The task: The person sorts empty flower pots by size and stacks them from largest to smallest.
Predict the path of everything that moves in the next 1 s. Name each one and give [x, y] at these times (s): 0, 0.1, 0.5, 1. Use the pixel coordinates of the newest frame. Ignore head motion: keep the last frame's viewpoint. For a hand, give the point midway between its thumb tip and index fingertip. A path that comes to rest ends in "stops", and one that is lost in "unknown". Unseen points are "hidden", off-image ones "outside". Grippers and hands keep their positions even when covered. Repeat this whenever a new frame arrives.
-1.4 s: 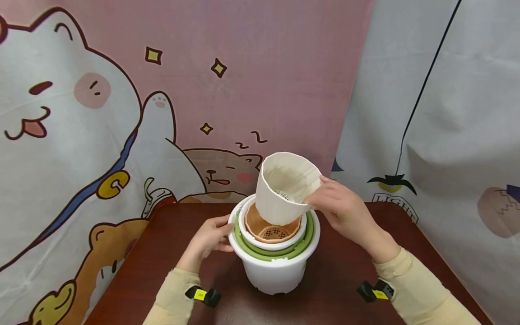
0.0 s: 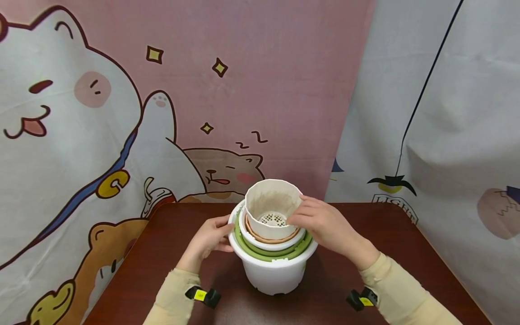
right hand: [300, 223] [299, 224] [297, 225] [313, 219]

